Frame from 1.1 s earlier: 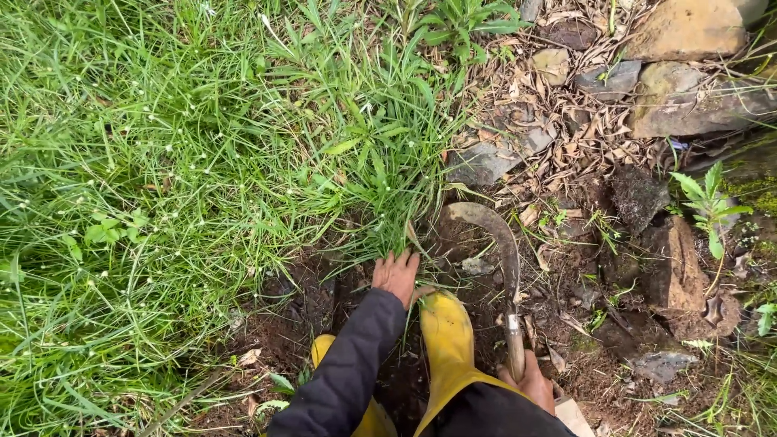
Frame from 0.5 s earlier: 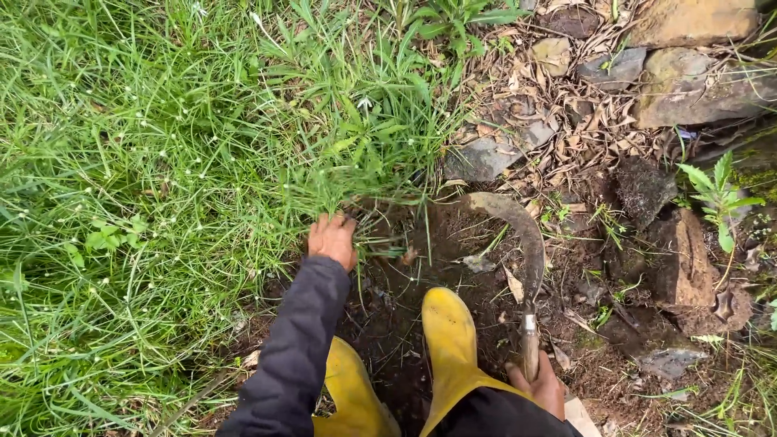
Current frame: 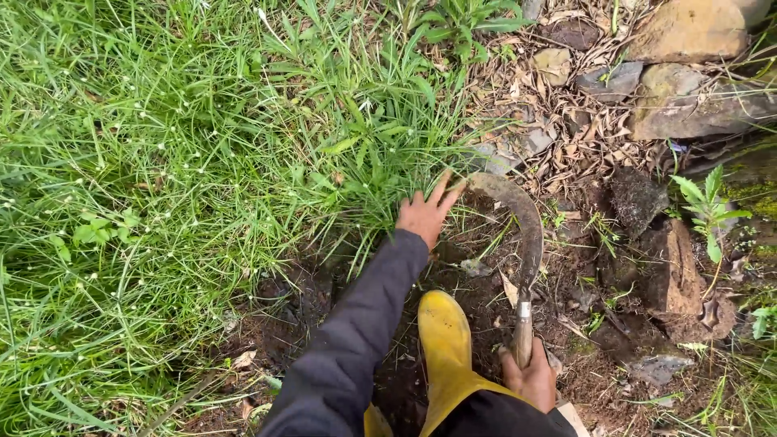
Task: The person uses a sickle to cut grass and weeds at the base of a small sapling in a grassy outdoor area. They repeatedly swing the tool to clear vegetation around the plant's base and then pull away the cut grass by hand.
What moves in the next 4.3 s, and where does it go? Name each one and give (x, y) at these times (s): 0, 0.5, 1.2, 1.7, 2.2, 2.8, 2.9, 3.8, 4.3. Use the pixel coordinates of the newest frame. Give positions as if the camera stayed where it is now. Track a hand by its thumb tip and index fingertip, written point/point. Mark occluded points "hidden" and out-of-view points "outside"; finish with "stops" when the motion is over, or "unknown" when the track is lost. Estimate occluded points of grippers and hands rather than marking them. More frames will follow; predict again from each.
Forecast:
curved sickle with wooden handle: (531, 255) (498, 245) (504, 267) (508, 254) (511, 254) (492, 266) (524, 251) (484, 266) (481, 266)
left hand: (417, 231)/(457, 183) (408, 225)/(409, 210) (364, 268)/(381, 246) (355, 281)/(367, 253) (357, 281)/(367, 261) (363, 286)/(366, 258) (364, 285)/(367, 261) (373, 288)/(371, 262) (383, 243)/(387, 227)
right hand: (502, 350)/(513, 345) (495, 333)/(506, 333) (499, 360)/(512, 357) (489, 345)/(499, 345) (492, 349)/(499, 351) (483, 353)/(491, 352) (488, 344)/(495, 340) (474, 356)/(482, 355) (471, 358)/(479, 351)

